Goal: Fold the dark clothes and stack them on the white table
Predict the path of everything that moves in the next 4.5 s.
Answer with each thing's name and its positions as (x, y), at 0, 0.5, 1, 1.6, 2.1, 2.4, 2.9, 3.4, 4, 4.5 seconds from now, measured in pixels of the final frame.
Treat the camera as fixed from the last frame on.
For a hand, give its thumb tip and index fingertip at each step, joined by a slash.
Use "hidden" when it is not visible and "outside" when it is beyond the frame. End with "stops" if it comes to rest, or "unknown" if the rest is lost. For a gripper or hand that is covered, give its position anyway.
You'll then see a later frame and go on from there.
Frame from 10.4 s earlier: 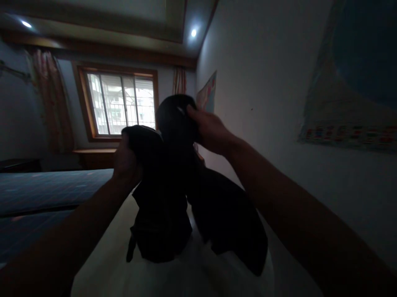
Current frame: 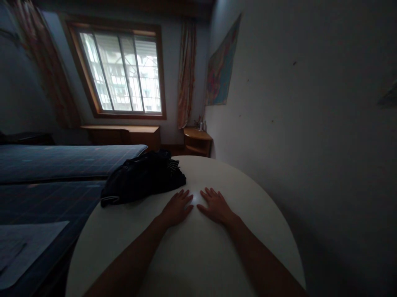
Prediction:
dark navy polo shirt: (156, 176) (156, 176) (153, 176) (151, 177) (153, 183) (151, 186) (154, 190) (141, 222) (211, 219) (193, 226)
black garment with white trim: (126, 181) (126, 181) (126, 181) (126, 181) (126, 181) (126, 181) (126, 181) (119, 198) (129, 191) (122, 188)
left hand: (192, 207)/(193, 197) (176, 179)/(174, 170) (145, 166)/(144, 163) (145, 171)/(148, 168) (161, 193)/(161, 198) (160, 196)/(159, 206) (140, 184)/(144, 181) (133, 176)/(132, 170) (134, 172)/(131, 168) unknown
right hand: (197, 205)/(201, 192) (197, 205)/(201, 192) (198, 206)/(201, 192) (198, 205)/(201, 192) (193, 206)/(193, 189) (172, 188)/(184, 169) (167, 195)/(166, 189) (156, 253)/(145, 242) (257, 192)/(247, 189) (186, 214)/(194, 200)

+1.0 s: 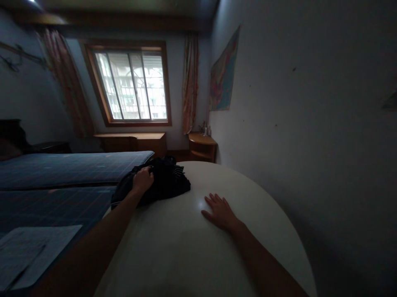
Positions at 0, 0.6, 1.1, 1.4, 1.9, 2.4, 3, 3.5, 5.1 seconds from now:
dark navy polo shirt: (159, 181) (157, 183) (159, 188) (157, 192) (159, 195) (147, 227) (214, 225) (197, 232) (223, 207)
black garment with white trim: (128, 188) (128, 188) (128, 188) (128, 188) (128, 188) (128, 203) (136, 197) (130, 193) (140, 193)
dark garment with white stripes: (179, 175) (179, 175) (179, 175) (179, 175) (179, 175) (179, 175) (179, 175) hidden (161, 180)
left hand: (151, 172)/(150, 169) (151, 177)/(153, 174) (166, 198)/(166, 204) (165, 202)/(164, 212) (146, 190)/(150, 187) (140, 181)/(139, 176) (141, 178)/(138, 174) unknown
right hand: (202, 212)/(205, 198) (202, 211)/(205, 198) (197, 212)/(197, 195) (177, 193)/(188, 174) (172, 200)/(171, 194) (161, 257)/(151, 246) (258, 198)/(248, 195) (190, 220)/(197, 205) (249, 192)/(247, 185)

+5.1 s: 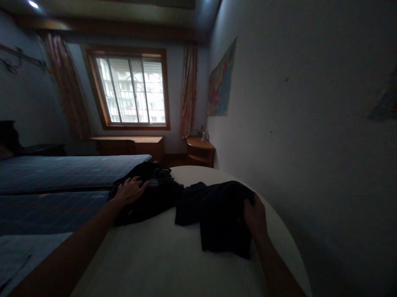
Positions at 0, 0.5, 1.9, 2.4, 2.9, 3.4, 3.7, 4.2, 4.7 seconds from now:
dark navy polo shirt: (220, 213) (222, 204) (209, 212) (206, 211) (205, 209) (212, 208) (211, 205) (200, 193) (200, 210)
left hand: (146, 186)/(144, 186) (172, 205)/(178, 192) (186, 198)/(191, 193) (198, 211)/(200, 208) (193, 198)/(191, 201) (204, 217)/(197, 193) (197, 198)/(197, 189) (181, 170)/(182, 170) (187, 193)/(188, 185)
right hand: (246, 198)/(244, 190) (232, 190)/(233, 189) (225, 210)/(223, 204) (218, 212)/(218, 191) (223, 203)/(221, 194) (233, 192)/(232, 192) (232, 193)/(232, 194) (232, 164)/(234, 166) (218, 193)/(223, 196)

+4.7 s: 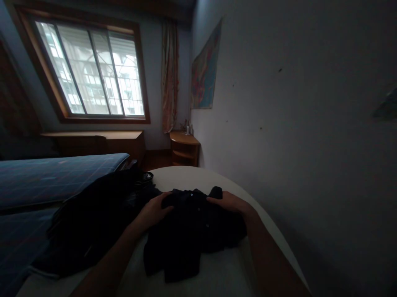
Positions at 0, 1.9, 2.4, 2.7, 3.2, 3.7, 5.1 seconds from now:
dark navy polo shirt: (188, 227) (187, 206) (183, 199) (184, 203) (185, 204) (186, 201) (182, 202)
left hand: (171, 206)/(172, 194) (162, 212)/(169, 207) (146, 186)/(149, 181) (160, 195)/(157, 189) (165, 212)/(169, 199) (169, 200)/(171, 192) (155, 191)/(145, 175)

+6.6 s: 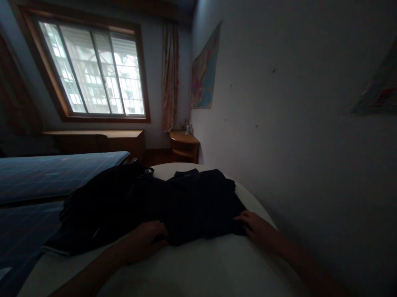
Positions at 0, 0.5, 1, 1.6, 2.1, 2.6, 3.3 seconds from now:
dark navy polo shirt: (191, 206) (194, 206) (193, 220) (190, 213) (185, 212) (185, 210) (188, 209)
left hand: (164, 242)/(166, 243) (163, 221)/(166, 221) (165, 263)/(172, 259) (175, 191)/(170, 200) (170, 183)/(170, 180) (175, 178)/(173, 176) (191, 188)/(189, 181)
right hand: (246, 228)/(233, 221) (239, 231)/(235, 233) (251, 285)/(241, 275) (213, 249)/(205, 227) (196, 186)/(195, 181) (189, 184)/(192, 178) (191, 181)/(193, 178)

